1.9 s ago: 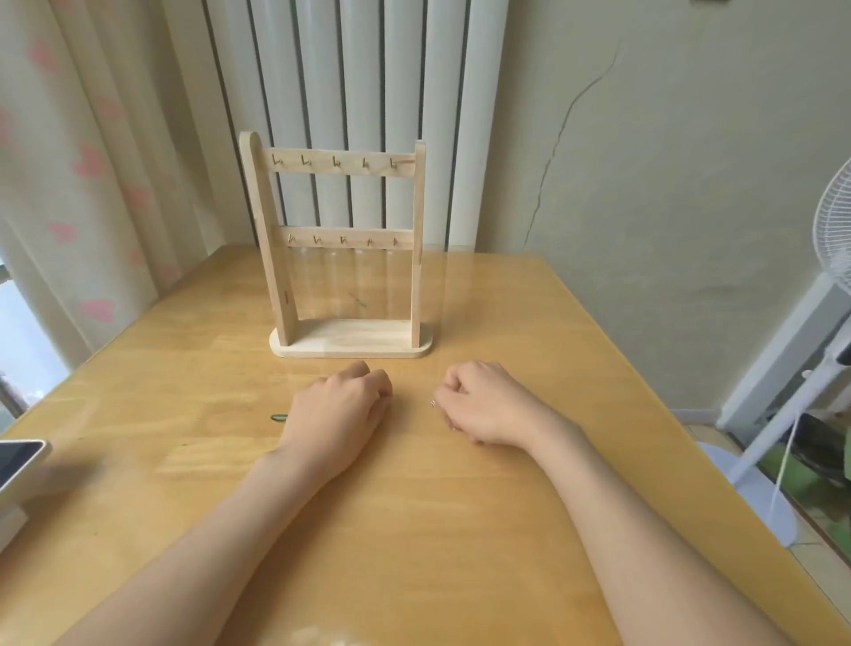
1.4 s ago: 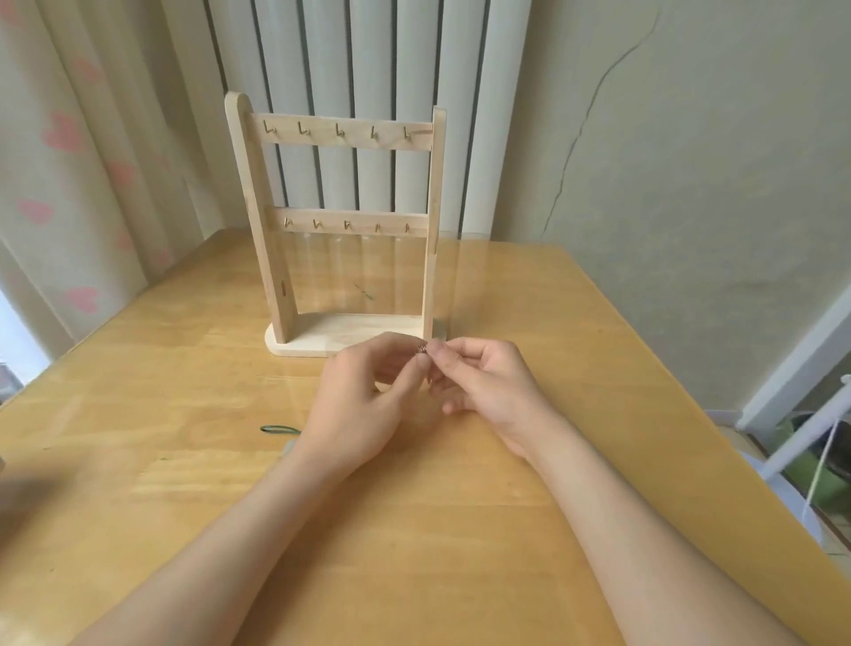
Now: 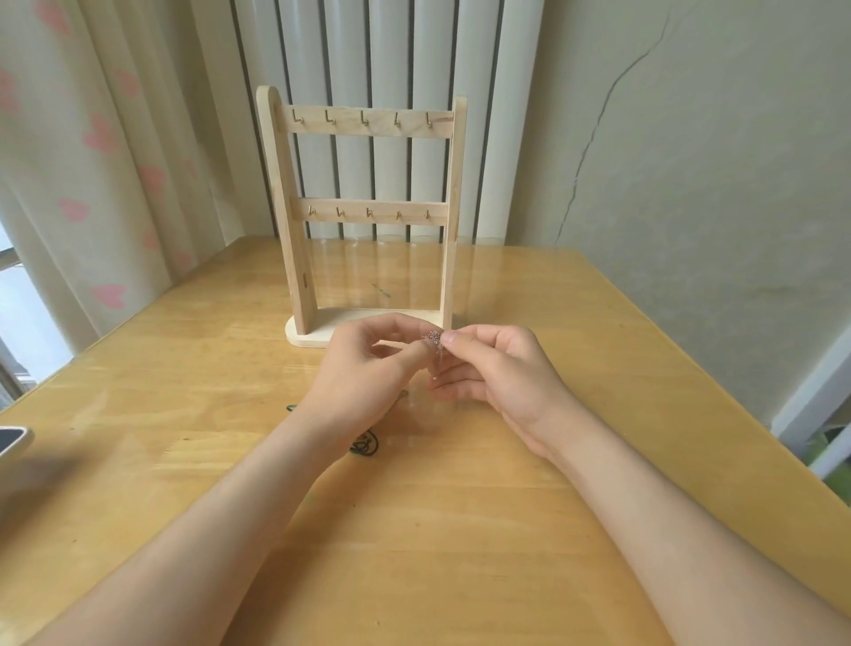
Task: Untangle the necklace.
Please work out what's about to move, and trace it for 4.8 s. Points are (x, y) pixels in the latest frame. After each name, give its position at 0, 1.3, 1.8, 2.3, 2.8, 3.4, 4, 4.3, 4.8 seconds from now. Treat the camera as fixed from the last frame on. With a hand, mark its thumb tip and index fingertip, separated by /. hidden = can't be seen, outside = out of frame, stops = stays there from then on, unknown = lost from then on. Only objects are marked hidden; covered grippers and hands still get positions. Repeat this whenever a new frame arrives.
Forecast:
thin silver chain necklace: (435, 344) (442, 356) (440, 361) (443, 363) (443, 365) (439, 371) (441, 377) (446, 382) (450, 382)
left hand: (433, 338)/(442, 340) (424, 358)/(431, 371) (435, 351)/(441, 377) (433, 352)/(441, 373) (438, 352)/(438, 372) (429, 353)/(430, 371) (433, 359)/(440, 376) (435, 365)/(446, 377) (439, 367)/(446, 375)
right hand: (448, 341)/(433, 359) (460, 341)/(447, 360) (452, 326)/(453, 356) (455, 331)/(447, 349) (456, 337)/(449, 352) (451, 353)/(451, 350) (446, 355)/(450, 374) (451, 370)/(456, 390) (451, 374)/(442, 384)

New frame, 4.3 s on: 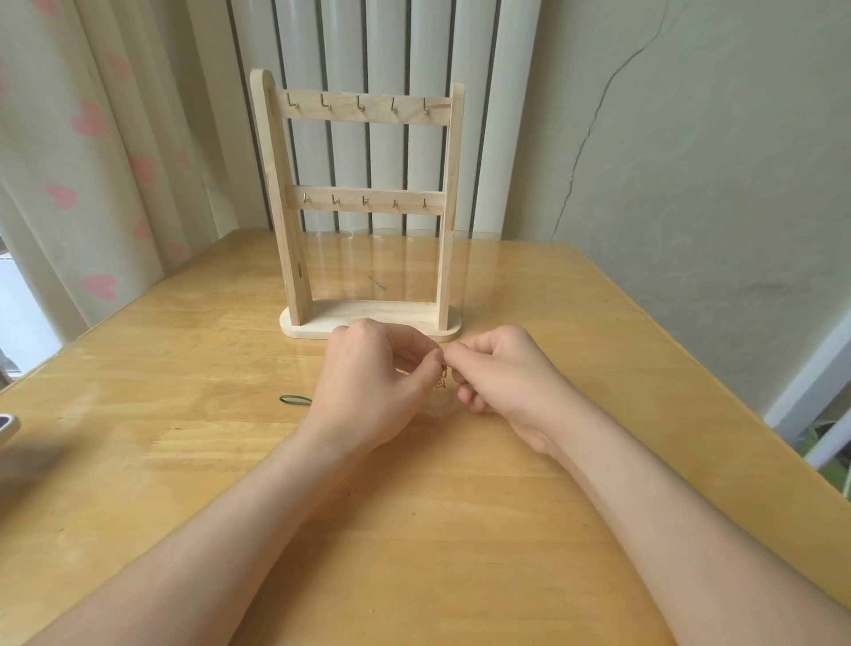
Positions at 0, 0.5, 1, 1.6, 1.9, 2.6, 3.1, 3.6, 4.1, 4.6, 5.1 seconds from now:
left hand: (431, 353)/(442, 366) (436, 356)/(442, 364) (436, 355)/(439, 367) (444, 352)/(441, 379) (432, 333)/(431, 352) (434, 330)/(434, 359) (450, 362)/(442, 376) (434, 350)/(421, 356) (430, 347)/(430, 365) (422, 325)/(427, 352) (434, 339)/(431, 360)
right hand: (448, 359)/(453, 379) (448, 364)/(438, 373) (448, 354)/(448, 362) (448, 351)/(434, 354) (450, 344)/(454, 350) (444, 337)/(443, 344) (458, 355)/(456, 388) (438, 344)/(425, 364) (448, 333)/(439, 356) (439, 362)/(433, 365) (454, 357)/(449, 364)

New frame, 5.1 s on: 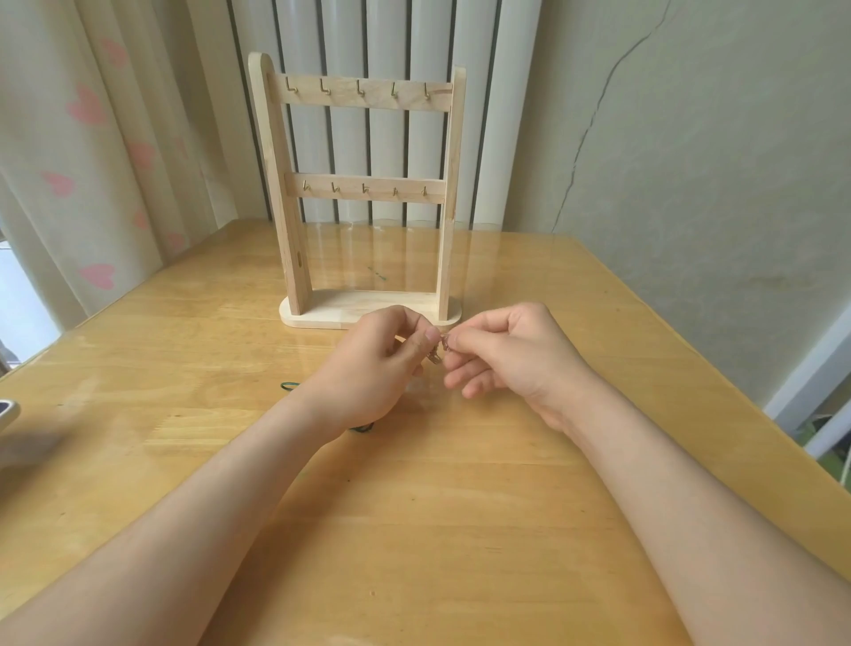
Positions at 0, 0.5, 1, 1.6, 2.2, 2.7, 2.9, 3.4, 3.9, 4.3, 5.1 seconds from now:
thin silver chain necklace: (439, 348) (431, 350) (440, 348) (455, 340) (435, 332) (430, 343) (423, 341) (427, 334) (429, 333) (429, 325) (439, 346)
left hand: (433, 327)/(431, 348) (423, 318)/(425, 328) (430, 334)/(432, 348) (439, 323)/(435, 355) (423, 313)/(422, 329) (429, 307)/(423, 343) (427, 299)/(433, 322) (431, 312)/(429, 318) (420, 312)/(422, 319) (398, 323)/(412, 323) (415, 316)/(418, 315)
right hand: (454, 346)/(448, 353) (446, 345)/(443, 354) (451, 337)/(448, 350) (448, 321)/(440, 351) (441, 322)/(440, 353) (444, 319)/(430, 333) (441, 323)/(431, 325) (436, 336)/(430, 342) (446, 315)/(446, 321) (444, 316)/(441, 318) (442, 337)/(447, 340)

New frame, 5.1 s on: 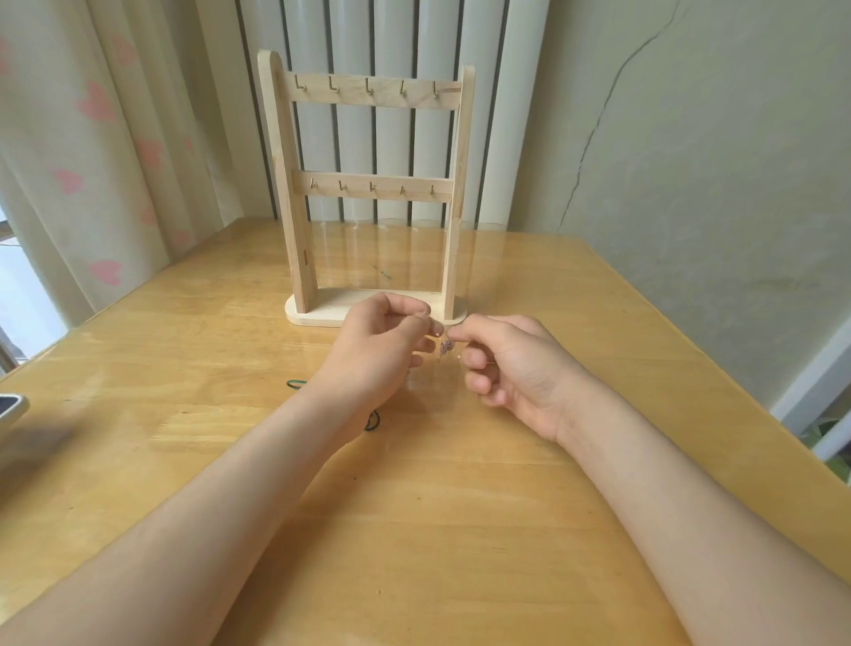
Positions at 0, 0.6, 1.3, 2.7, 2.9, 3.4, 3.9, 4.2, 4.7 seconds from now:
thin silver chain necklace: (445, 345) (454, 331) (459, 329) (443, 335) (451, 317) (452, 325) (452, 324) (451, 317) (451, 325)
left hand: (422, 314)/(425, 314) (448, 343)/(439, 316) (446, 330)/(451, 345) (431, 335)/(431, 350) (413, 332)/(421, 344) (450, 323)/(447, 333) (439, 310)/(444, 330) (457, 318)/(454, 327) (453, 327)/(450, 339)
right hand: (448, 336)/(454, 339) (465, 299)/(463, 314) (461, 312)/(463, 315) (458, 327)/(456, 323) (464, 315)/(459, 311) (461, 309)/(462, 316) (459, 323)/(451, 314) (456, 326)/(455, 320) (455, 327)/(450, 327)

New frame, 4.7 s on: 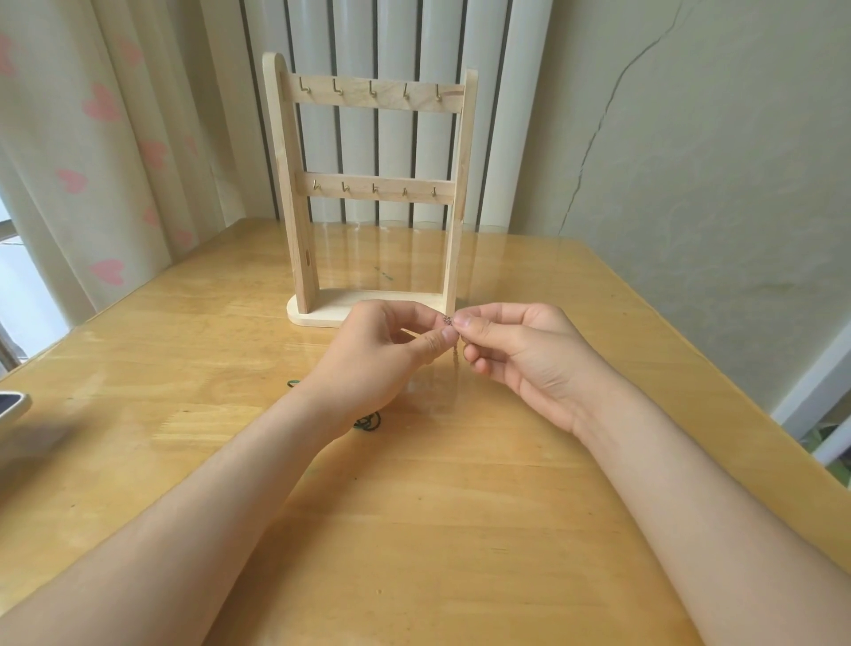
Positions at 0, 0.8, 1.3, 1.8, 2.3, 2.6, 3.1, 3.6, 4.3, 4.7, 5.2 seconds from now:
left hand: (455, 328)/(452, 340) (452, 322)/(450, 343) (448, 323)/(444, 344) (436, 328)/(427, 339) (431, 338)/(419, 354) (407, 325)/(400, 337) (418, 327)/(416, 324) (451, 323)/(449, 333) (447, 336)/(445, 352) (446, 326)/(441, 344) (434, 327)/(433, 339)
right hand: (457, 328)/(452, 329) (454, 310)/(453, 347) (452, 318)/(445, 337) (453, 328)/(447, 348) (458, 321)/(457, 357) (454, 328)/(458, 360) (466, 323)/(462, 341) (458, 318)/(451, 333) (455, 332)/(463, 364) (465, 331)/(475, 351) (455, 329)/(478, 346)

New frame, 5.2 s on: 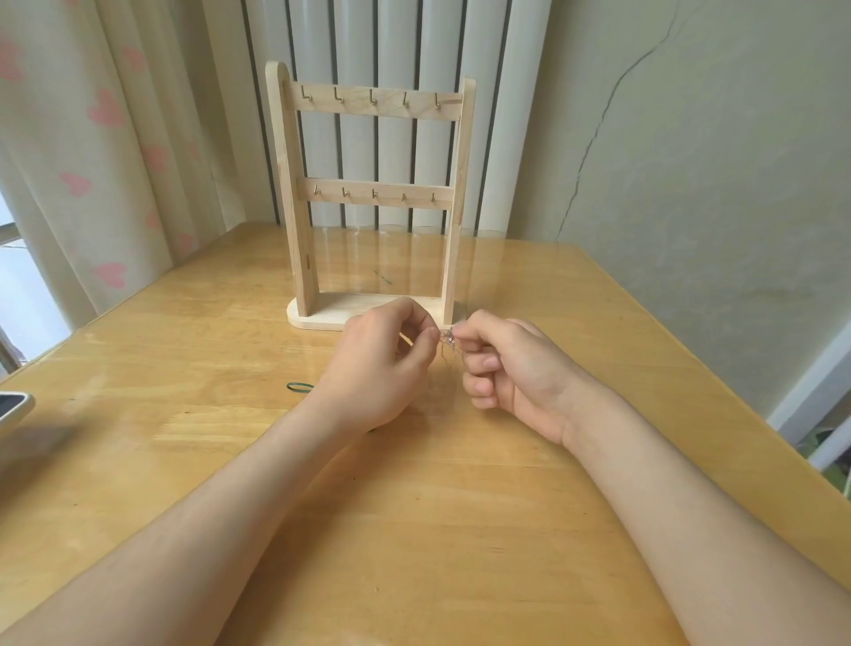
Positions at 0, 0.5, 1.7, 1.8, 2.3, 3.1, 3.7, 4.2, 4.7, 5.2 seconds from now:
thin silver chain necklace: (447, 337) (445, 339) (456, 328) (448, 326) (443, 315) (436, 316) (446, 314) (448, 326) (443, 331) (444, 347)
left hand: (432, 330)/(431, 342) (424, 339)/(418, 342) (438, 326)/(428, 372) (435, 322)/(420, 374) (454, 330)/(455, 345) (426, 300)/(433, 309) (436, 308)/(444, 317) (441, 326)/(456, 325) (432, 326)/(440, 321) (436, 327)/(438, 318)
right hand: (453, 332)/(475, 349) (449, 331)/(460, 342) (467, 297)/(459, 299) (463, 298)/(456, 301) (476, 303)/(470, 308) (453, 319)/(445, 319) (444, 323)/(445, 334) (447, 333)/(450, 344) (457, 332)/(458, 352) (452, 327)/(448, 339)

